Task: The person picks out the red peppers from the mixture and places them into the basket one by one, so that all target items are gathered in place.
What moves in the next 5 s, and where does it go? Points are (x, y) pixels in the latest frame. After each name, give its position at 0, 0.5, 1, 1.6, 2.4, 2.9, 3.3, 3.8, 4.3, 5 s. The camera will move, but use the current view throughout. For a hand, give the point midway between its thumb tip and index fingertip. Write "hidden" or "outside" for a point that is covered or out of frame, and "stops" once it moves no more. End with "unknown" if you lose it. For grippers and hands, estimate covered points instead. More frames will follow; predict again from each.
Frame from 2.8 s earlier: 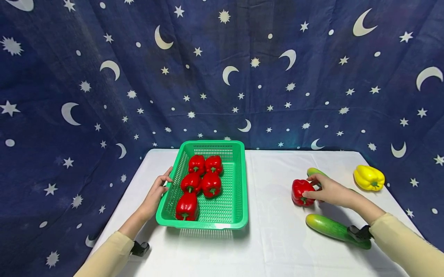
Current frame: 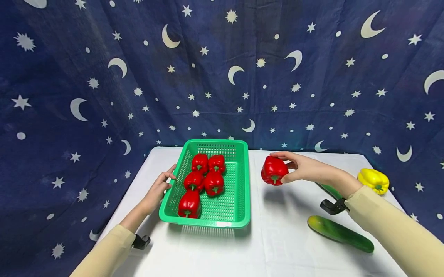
red bell pepper: (274, 170) (248, 169) (229, 176) (218, 190) (214, 204) stops
right hand: (278, 169) (251, 168) (231, 175) (220, 190) (216, 203) (213, 207) (215, 208) (214, 207) (220, 199) (243, 178)

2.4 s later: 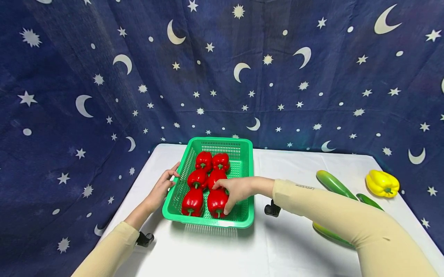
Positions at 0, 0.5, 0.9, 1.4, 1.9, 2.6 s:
right hand: (219, 202) (217, 206) (218, 207) (218, 206) (224, 198) (247, 178)

